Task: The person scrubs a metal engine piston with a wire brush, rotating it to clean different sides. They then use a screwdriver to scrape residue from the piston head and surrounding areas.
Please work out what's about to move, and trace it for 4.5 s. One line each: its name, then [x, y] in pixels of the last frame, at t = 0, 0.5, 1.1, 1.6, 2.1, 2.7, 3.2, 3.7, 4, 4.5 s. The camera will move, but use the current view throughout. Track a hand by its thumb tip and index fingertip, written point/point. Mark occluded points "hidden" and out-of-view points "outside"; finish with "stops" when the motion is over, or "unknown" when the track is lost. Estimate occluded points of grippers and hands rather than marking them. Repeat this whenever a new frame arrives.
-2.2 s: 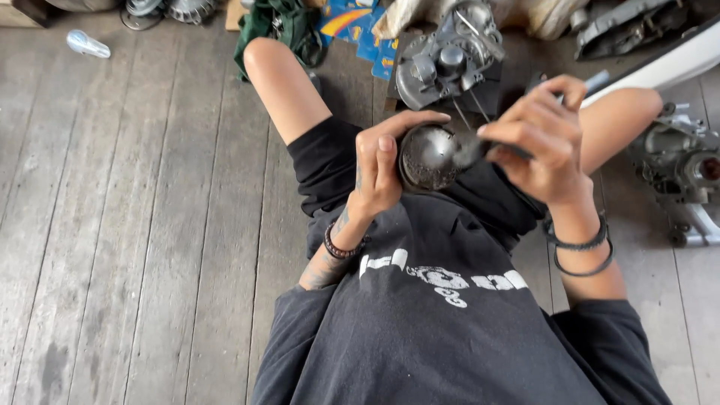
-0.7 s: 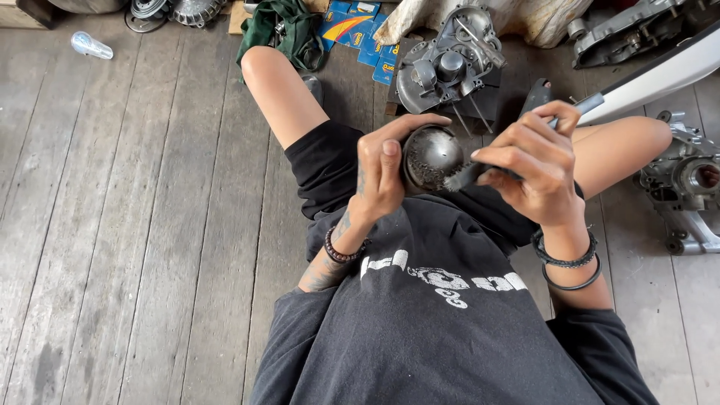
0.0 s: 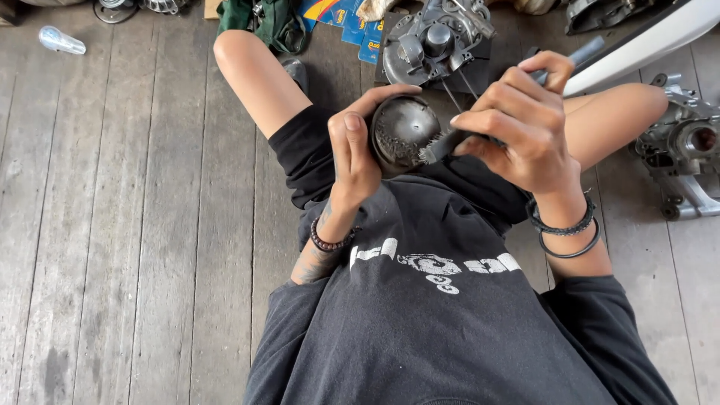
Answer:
metal engine piston: [404, 132] [414, 144] [416, 157] [419, 160] [430, 157] [443, 166] [438, 159] [436, 160] [435, 162] [428, 152]
wire brush with gray handle: [509, 101] [531, 96] [533, 122] [530, 112] [516, 94] [525, 116] [526, 110] [526, 105] [521, 117] [513, 120]
left hand: [350, 115]/[414, 92] [362, 128]/[428, 106] [365, 136]/[436, 121] [371, 142]/[441, 126] [392, 151]/[448, 119] [410, 171]/[457, 131] [415, 160]/[456, 123] [409, 160]/[453, 126] [408, 159]/[450, 126] [399, 143]/[442, 116]
right hand: [454, 145]/[455, 123] [478, 141]/[474, 119] [481, 173]/[474, 147] [486, 156]/[476, 141] [480, 140]/[476, 112] [464, 171]/[462, 153] [466, 162]/[471, 135] [474, 152]/[475, 132] [456, 169]/[459, 143] [449, 169]/[456, 146]

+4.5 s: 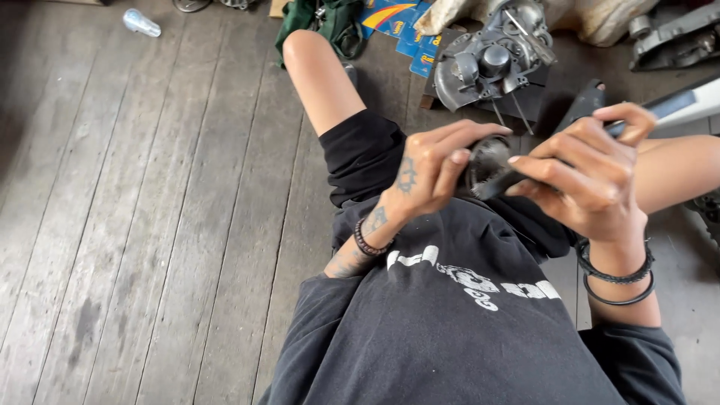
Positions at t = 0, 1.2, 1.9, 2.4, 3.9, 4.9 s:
metal engine piston: [487, 164] [491, 164] [491, 172] [492, 170] [464, 149] [404, 77]
wire brush with gray handle: [579, 144] [592, 127] [596, 125] [591, 137] [577, 139] [522, 88]
left hand: [463, 151]/[505, 132] [468, 139]/[512, 132] [469, 143]/[510, 139] [470, 142]/[506, 138] [425, 109]/[479, 116] [375, 46]/[416, 42]
right hand: [503, 185]/[513, 163] [518, 166]/[526, 140] [513, 156]/[529, 136] [513, 164]/[522, 146] [521, 171]/[521, 151] [524, 74]/[533, 67]

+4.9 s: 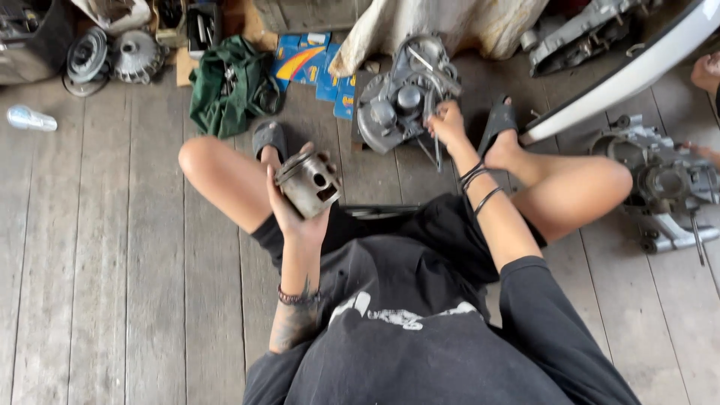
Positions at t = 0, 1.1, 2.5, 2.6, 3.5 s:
metal engine piston: [308, 185] [334, 112] [354, 92] [353, 93] [356, 104]
wire brush with gray handle: [433, 126] [419, 84] stops
thin metal screwdriver: [432, 69] [416, 37] [410, 107] [411, 112] [409, 100]
left hand: [270, 165]/[311, 147] [315, 94]/[342, 90] [348, 65]/[373, 66] [348, 65]/[374, 70] [333, 68]/[379, 79]
right hand: [430, 117]/[437, 108] [428, 42]/[434, 59] [434, 105]/[418, 102] [430, 114]/[417, 110] [422, 107]/[406, 106]

